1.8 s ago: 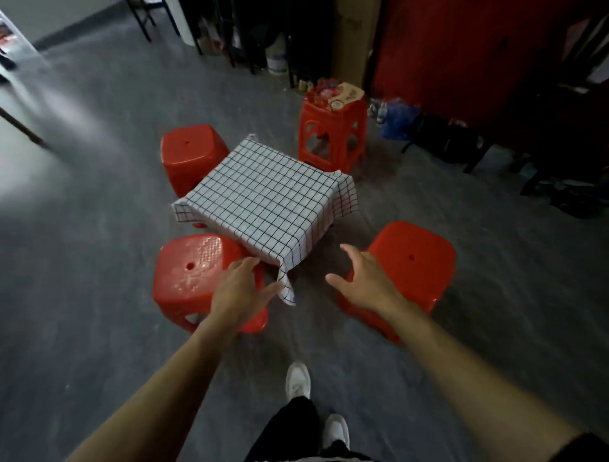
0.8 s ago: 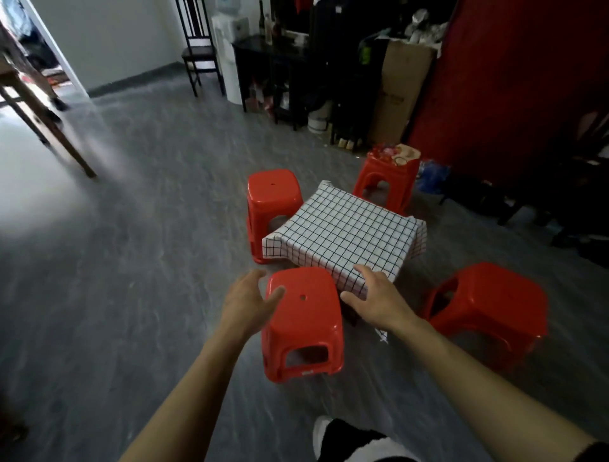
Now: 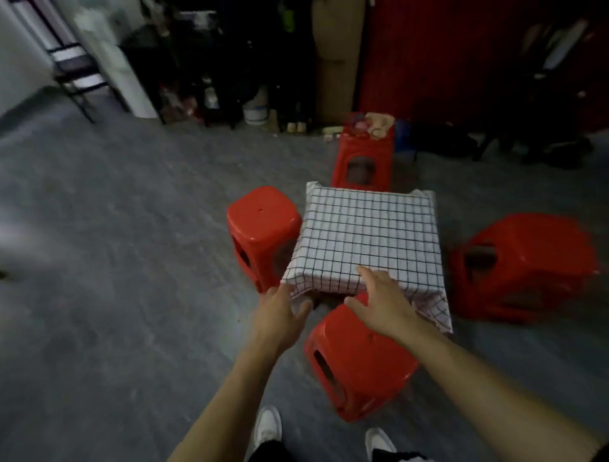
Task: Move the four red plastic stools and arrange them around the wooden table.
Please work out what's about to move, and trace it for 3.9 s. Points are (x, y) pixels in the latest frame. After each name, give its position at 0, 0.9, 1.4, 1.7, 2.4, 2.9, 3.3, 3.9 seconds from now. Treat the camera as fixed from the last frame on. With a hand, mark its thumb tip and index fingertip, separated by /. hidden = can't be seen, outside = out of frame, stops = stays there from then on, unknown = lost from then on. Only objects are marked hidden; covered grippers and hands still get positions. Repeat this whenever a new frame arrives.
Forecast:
red plastic stool: (365, 343) (365, 343) (365, 343) (368, 341) (371, 346) (369, 345) (370, 344) (371, 379)
left hand: (309, 299)/(295, 286) (361, 315)/(359, 301) (360, 312)/(362, 302) (362, 323)/(370, 309) (370, 322)/(385, 309) (366, 319)/(383, 298) (364, 321)/(384, 301) (357, 355)/(382, 333)
right hand: (345, 297)/(360, 264) (412, 347)/(449, 341) (380, 350)/(415, 350) (366, 351)/(401, 354) (363, 358)/(400, 365) (358, 358)/(404, 382) (357, 358)/(403, 383) (354, 398)/(403, 421)

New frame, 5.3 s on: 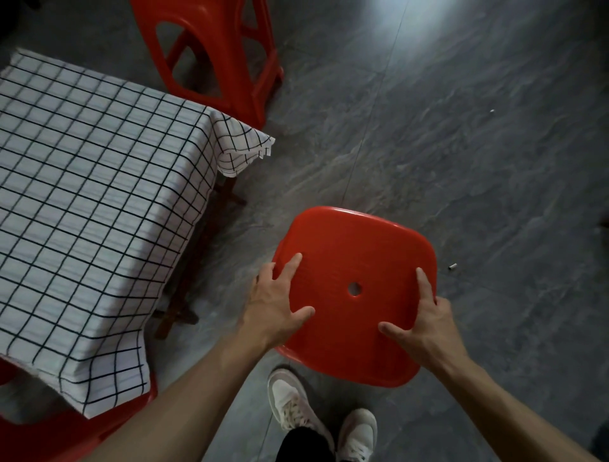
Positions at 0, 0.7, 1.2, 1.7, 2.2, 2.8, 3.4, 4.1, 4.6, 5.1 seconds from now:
red plastic stool: (43, 438) (43, 438) (43, 438) (43, 438) (43, 438) (43, 438) (43, 438) outside outside outside
left hand: (316, 307)/(297, 248) outside/(131, 367) unknown
right hand: (378, 324)/(425, 265) outside/(511, 357) unknown

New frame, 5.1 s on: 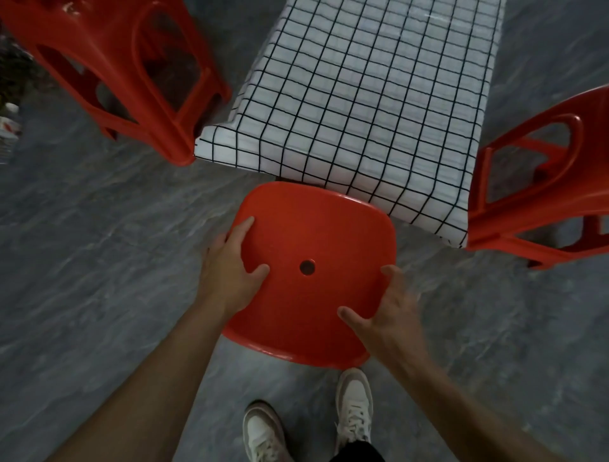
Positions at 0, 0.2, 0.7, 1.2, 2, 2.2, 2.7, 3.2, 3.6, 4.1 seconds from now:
red plastic stool: (307, 269) (307, 270) (307, 270) (297, 290) (279, 371) (274, 384) (259, 392) (262, 392) (256, 396) (255, 395)
left hand: (268, 265)/(249, 214) (261, 272)/(235, 218) (289, 269)/(257, 196) (279, 288)/(247, 215) (258, 375)/(223, 295) (250, 390)/(214, 308) (234, 398)/(206, 315) (235, 405)/(203, 323) (228, 404)/(203, 326) (227, 406)/(199, 332)
right hand: (339, 308)/(382, 264) (344, 292)/(390, 242) (342, 273)/(387, 215) (321, 307)/(379, 243) (305, 390)/(366, 322) (300, 406)/(362, 334) (286, 416)/(349, 349) (284, 421)/(344, 345) (286, 433)/(344, 355) (286, 434)/(341, 355)

